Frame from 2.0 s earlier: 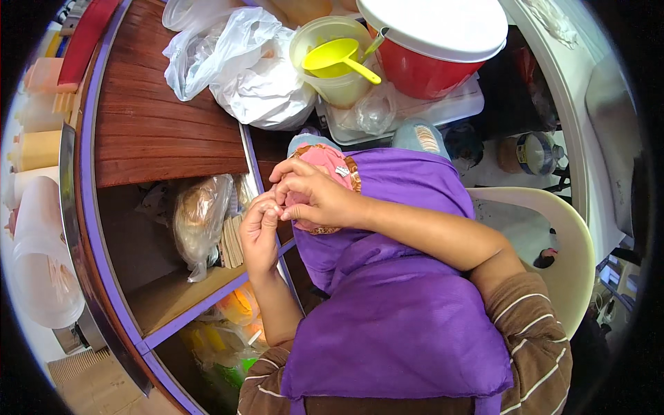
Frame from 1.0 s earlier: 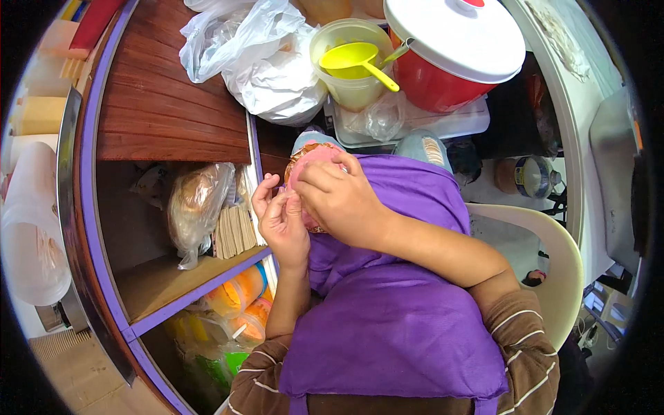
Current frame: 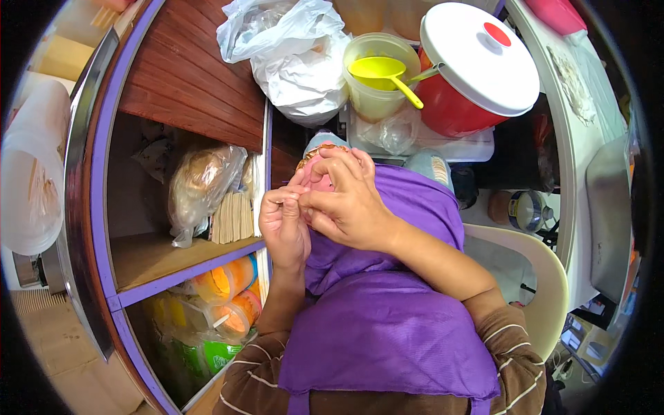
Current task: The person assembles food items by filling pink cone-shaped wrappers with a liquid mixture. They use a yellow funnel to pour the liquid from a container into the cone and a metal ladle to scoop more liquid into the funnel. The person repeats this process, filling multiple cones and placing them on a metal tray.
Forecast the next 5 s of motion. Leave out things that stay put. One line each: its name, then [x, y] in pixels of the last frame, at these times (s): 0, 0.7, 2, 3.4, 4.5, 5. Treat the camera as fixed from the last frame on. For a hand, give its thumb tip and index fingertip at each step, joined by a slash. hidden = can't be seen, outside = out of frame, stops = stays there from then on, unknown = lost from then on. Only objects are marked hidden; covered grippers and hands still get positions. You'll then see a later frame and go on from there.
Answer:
narrow clear plastic bag: [301, 197] [310, 192] [297, 214] [322, 184] [323, 188] [323, 195]
left hand: [293, 196]/[297, 196] [308, 192]/[303, 187] [296, 214]/[289, 211] [320, 185]/[327, 183] [327, 199]/[323, 192] [326, 200]/[326, 193]
right hand: [315, 212]/[310, 200] [316, 203]/[319, 191] [305, 221]/[306, 211] [331, 193]/[327, 179] [336, 197]/[335, 191] [332, 201]/[330, 190]

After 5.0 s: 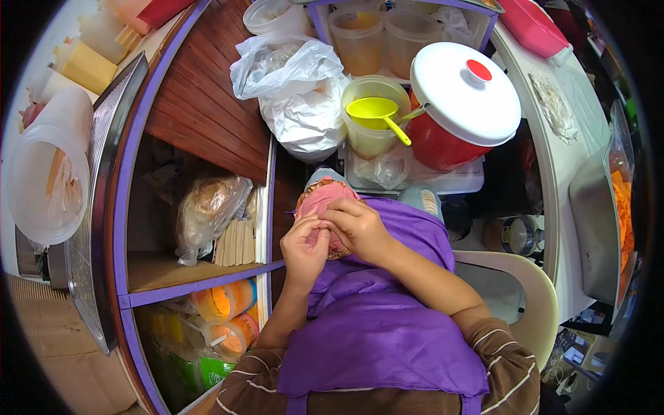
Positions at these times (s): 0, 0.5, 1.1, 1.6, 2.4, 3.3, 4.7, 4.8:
narrow clear plastic bag: [321, 222] [312, 224] [226, 280] [17, 186] hidden hidden hidden hidden
left hand: [323, 227]/[324, 221] [323, 226]/[324, 224] [247, 275]/[237, 254] unknown
right hand: [328, 227]/[327, 217] [319, 224]/[322, 216] [311, 280]/[308, 254] [340, 212]/[335, 205] [327, 203]/[323, 196] [339, 203]/[337, 191] [407, 170]/[407, 159] [405, 192]/[403, 179]

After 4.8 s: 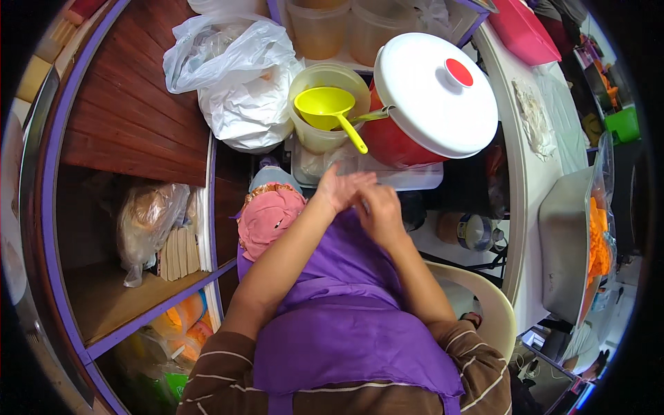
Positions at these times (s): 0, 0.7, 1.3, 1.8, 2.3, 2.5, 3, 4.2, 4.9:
yellow plastic funnel: [326, 107] [326, 107] [326, 107] [326, 107] [326, 107] [324, 107] [332, 81] [331, 64] [328, 76]
narrow clear plastic bag: hidden [337, 187] [318, 208] [326, 225] [320, 224] [306, 185] [286, 152] [300, 125] [303, 127]
left hand: [340, 160]/[364, 168] [338, 173]/[356, 170] [193, 155]/[215, 138] [246, 192]/[263, 180] [319, 219]/[324, 211] [302, 168]/[301, 165] [282, 129]/[283, 125] [300, 118]/[291, 110] [304, 126]/[291, 111]
right hand: [357, 201]/[355, 188] [384, 211]/[384, 191] [350, 215]/[338, 194] [356, 216]/[366, 175] [334, 209]/[317, 169] [345, 133]/[355, 116] [367, 142]/[375, 120] [382, 163]/[389, 130] [383, 161]/[387, 133]

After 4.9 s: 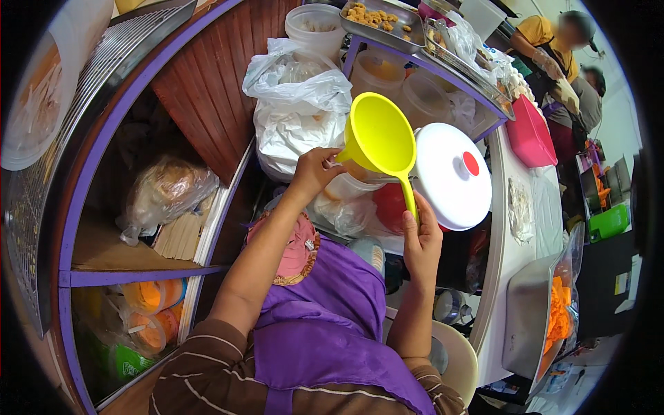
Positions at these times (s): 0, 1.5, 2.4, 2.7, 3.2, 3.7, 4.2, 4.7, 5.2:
yellow plastic funnel: [378, 138] [265, 122] [306, 130] [319, 129] [314, 107] [322, 88] [323, 80] stops
metal ladle: hidden [383, 182] [435, 159] [437, 137] [443, 137] [472, 141] [484, 139] [489, 138] [490, 139]
narrow clear plastic bag: [341, 170] hidden hidden hidden hidden [324, 165] [324, 160] [326, 157] [325, 154]
left hand: [343, 170]/[336, 154] [276, 157]/[280, 152] [306, 159]/[308, 154] [314, 157]/[315, 150] [313, 142]/[320, 139] [323, 134]/[332, 130] [324, 124]/[329, 120] stops
right hand: [407, 212]/[414, 193] [398, 176]/[400, 177] [503, 179]/[495, 176] [522, 167]/[513, 164] [518, 169]/[511, 162] [537, 174]/[529, 165] [547, 176]/[540, 172] [548, 180]/[543, 174] [550, 181]/[542, 175]

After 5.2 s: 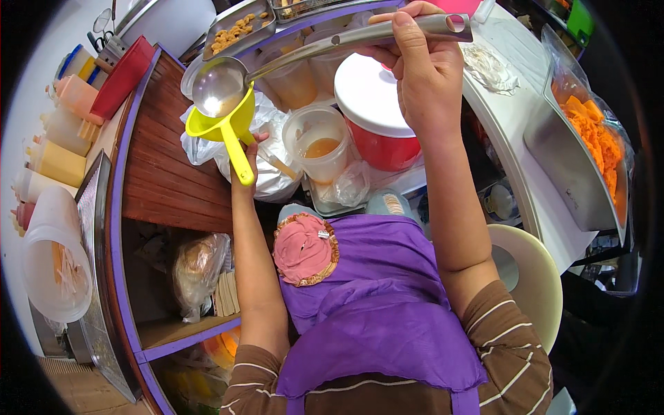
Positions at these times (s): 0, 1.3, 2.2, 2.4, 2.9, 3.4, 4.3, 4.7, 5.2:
yellow plastic funnel: [221, 117] [173, 112] [281, 83] [306, 124] [307, 143] stops
metal ladle: [306, 52] [337, 137] [344, 132] stops
narrow clear plastic bag: [276, 161] [247, 161] [258, 167] [229, 164] [247, 156] [258, 157] [211, 167] [251, 181] [267, 207]
left hand: [254, 141]/[258, 135] [211, 136]/[216, 130] [231, 138]/[236, 138] [204, 127]/[211, 125] [225, 105]/[234, 102] [258, 131]/[275, 114] [187, 131]/[211, 130] [216, 155]/[228, 147] [263, 203]/[263, 198]
right hand: [402, 14]/[395, 17] [342, 124]/[348, 120] [313, 113]/[313, 112] [325, 149]/[330, 131] [261, 132]/[258, 113] [224, 105]/[223, 118] [234, 93]/[226, 96] [258, 149]/[257, 143] [278, 207]/[278, 201]

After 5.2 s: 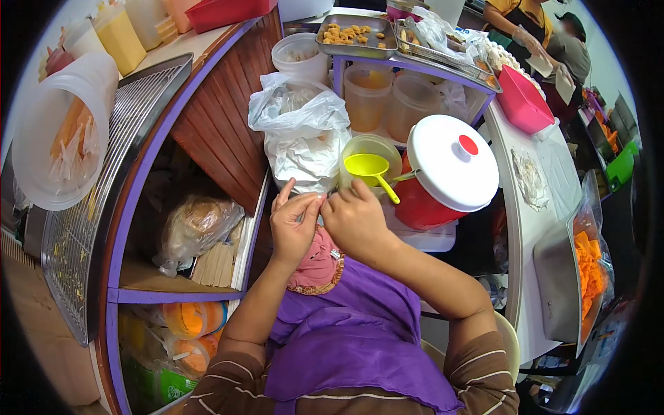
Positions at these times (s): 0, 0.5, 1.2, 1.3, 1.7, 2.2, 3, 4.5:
narrow clear plastic bag: [321, 207] [313, 248] [301, 252] [304, 252] [317, 252] [317, 244] [311, 251] [300, 273]
left hand: [318, 201]/[321, 197] [307, 249]/[310, 244] [301, 250]/[303, 253] [304, 249]/[306, 255] [311, 250]/[313, 254] [315, 243]/[318, 243] [304, 241]/[302, 242] [296, 272]/[294, 269]
right hand: [332, 213]/[334, 207] [318, 247]/[324, 252] [307, 256]/[308, 241] [308, 258]/[312, 244] [318, 258]/[321, 248] [327, 253]/[323, 240] [313, 259]/[313, 256] [306, 281]/[305, 272]

